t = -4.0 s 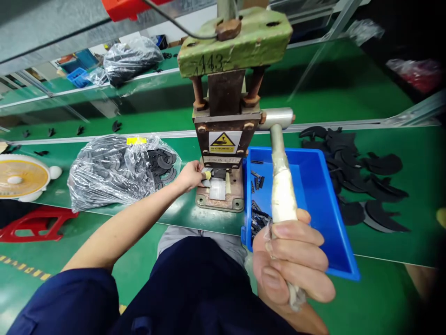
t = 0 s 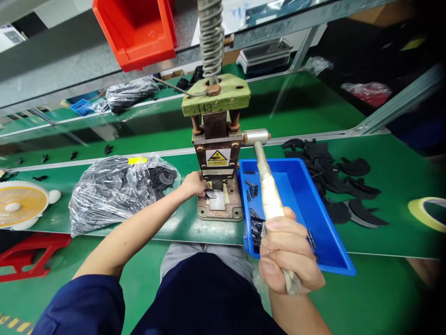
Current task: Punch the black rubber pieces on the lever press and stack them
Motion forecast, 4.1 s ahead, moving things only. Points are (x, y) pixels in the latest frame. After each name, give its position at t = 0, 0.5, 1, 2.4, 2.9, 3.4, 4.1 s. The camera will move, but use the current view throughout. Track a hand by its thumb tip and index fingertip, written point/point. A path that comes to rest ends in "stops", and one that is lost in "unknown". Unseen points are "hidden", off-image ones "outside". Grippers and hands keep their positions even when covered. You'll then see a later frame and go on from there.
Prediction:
tape-wrapped press lever: hidden (300, 199) (377, 150) stops
curved black rubber piece: hidden (205, 195) (189, 202) hidden hidden (127, 146) (127, 146)
small black plastic strip: hidden hidden hidden hidden hidden (270, 224) (224, 228)

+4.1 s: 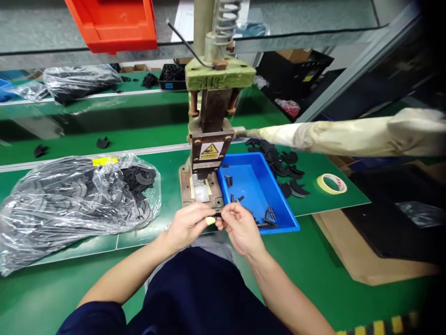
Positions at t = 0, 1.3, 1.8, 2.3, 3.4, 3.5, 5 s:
tape-wrapped press lever: (338, 137) (338, 137) (338, 137) (257, 187) stops
curved black rubber piece: hidden hidden hidden hidden (144, 174) (149, 173) (191, 188)
small black plastic strip: (217, 216) (194, 183) (198, 182) (197, 183) hidden hidden hidden
left hand: (213, 220)/(218, 216) (188, 185)/(192, 185) (188, 188)/(199, 184) (188, 191)/(198, 186) (145, 176)/(143, 173) (151, 174)/(147, 172) (194, 185)/(189, 183)
right hand: (221, 211)/(222, 214) (235, 217)/(232, 215) unknown

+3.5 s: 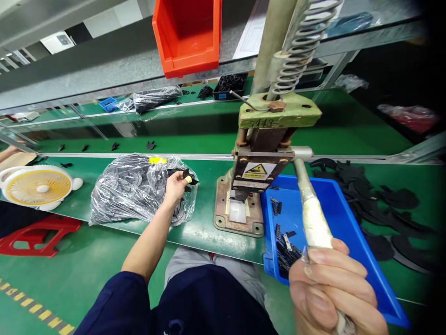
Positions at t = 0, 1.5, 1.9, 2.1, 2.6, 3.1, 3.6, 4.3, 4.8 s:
curved black rubber piece: (190, 177) (227, 202) (227, 203) (225, 202) (224, 201) stops
left hand: (191, 178)/(188, 175) (231, 198)/(226, 195) (228, 200)/(227, 197) (229, 201)/(227, 197) (228, 200)/(226, 194) (231, 199)/(223, 194) (212, 186)/(211, 187) (183, 191)/(185, 190) (180, 189)/(184, 187)
right hand: (312, 287)/(310, 296) (318, 284)/(320, 302) (320, 284)/(328, 304) (320, 283)/(326, 303) (311, 279)/(322, 296) (309, 278)/(315, 293) (306, 276)/(314, 292) (306, 279)/(317, 295) (306, 282)/(315, 293)

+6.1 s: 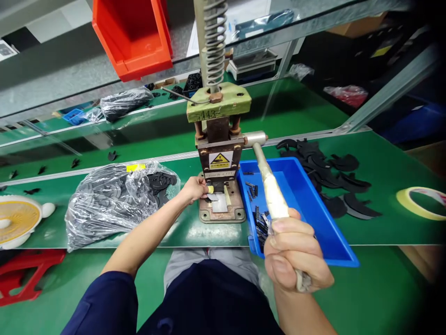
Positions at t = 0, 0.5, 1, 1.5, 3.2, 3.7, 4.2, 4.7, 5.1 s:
tape-wrapped press lever: (277, 202) (279, 202) (285, 196) (340, 145) stops
curved black rubber piece: (213, 197) (212, 197) (210, 196) (201, 200) (185, 211) (153, 150) (140, 151) stops
curved black rubber piece: (208, 192) (210, 194) (208, 190) (200, 192) (184, 209) (151, 150) (140, 151) stops
small black plastic strip: hidden hidden hidden hidden hidden hidden hidden (252, 214) (223, 232)
left hand: (213, 192)/(209, 187) (214, 192)/(213, 185) (210, 195)/(204, 190) (205, 196)/(198, 190) (174, 210)/(181, 208) (158, 154)/(156, 153) (149, 146)/(148, 147) (182, 185)/(183, 180) (214, 233)/(220, 233)
right hand: (273, 252)/(277, 262) (276, 255)/(281, 266) (283, 258)/(305, 260) (253, 194)/(275, 165) (248, 216)/(251, 211) (263, 230)/(266, 233) (268, 225)/(269, 229) (252, 220)/(252, 217) (223, 236)/(220, 230)

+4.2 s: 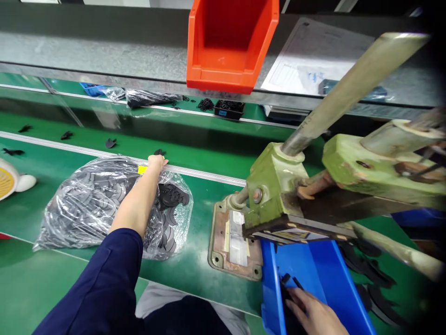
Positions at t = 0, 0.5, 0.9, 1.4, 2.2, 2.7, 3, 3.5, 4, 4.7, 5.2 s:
tape-wrapped press lever: (401, 253) (401, 253) (401, 253) (401, 253) (401, 253) (401, 253) (388, 273) (360, 317) (369, 324) (365, 319) (364, 317)
curved black rubber piece: (160, 153) (159, 172) stops
curved black rubber piece: (158, 152) (157, 171) stops
small black plastic strip: hidden (286, 288) (262, 316) (247, 317) (231, 236) (237, 233) (236, 234) hidden hidden hidden hidden
left hand: (170, 151)/(168, 151) (213, 225)/(215, 218) (252, 317)/(259, 319) (233, 314)/(245, 319) (225, 237)/(227, 237) (227, 235)/(236, 236) (226, 236)/(234, 236) (179, 217)/(175, 216) (173, 217)/(169, 211) (179, 228)/(182, 223) (189, 202)/(184, 196)
right hand: (288, 297)/(284, 299) (289, 300)/(282, 290) (260, 321)/(254, 307) (248, 323)/(248, 314) (291, 316)/(285, 303) unknown

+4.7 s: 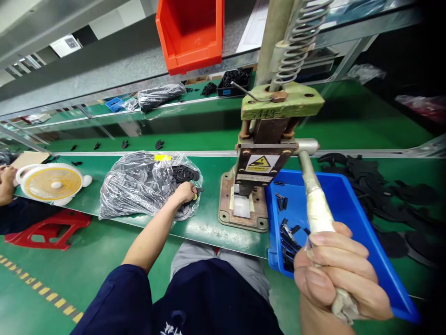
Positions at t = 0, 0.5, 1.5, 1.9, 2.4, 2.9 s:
left hand: (193, 198)/(195, 194) (198, 177)/(194, 174) (189, 177)/(190, 174) (205, 182)/(199, 177) (198, 187)/(198, 181) (195, 182)/(197, 182)

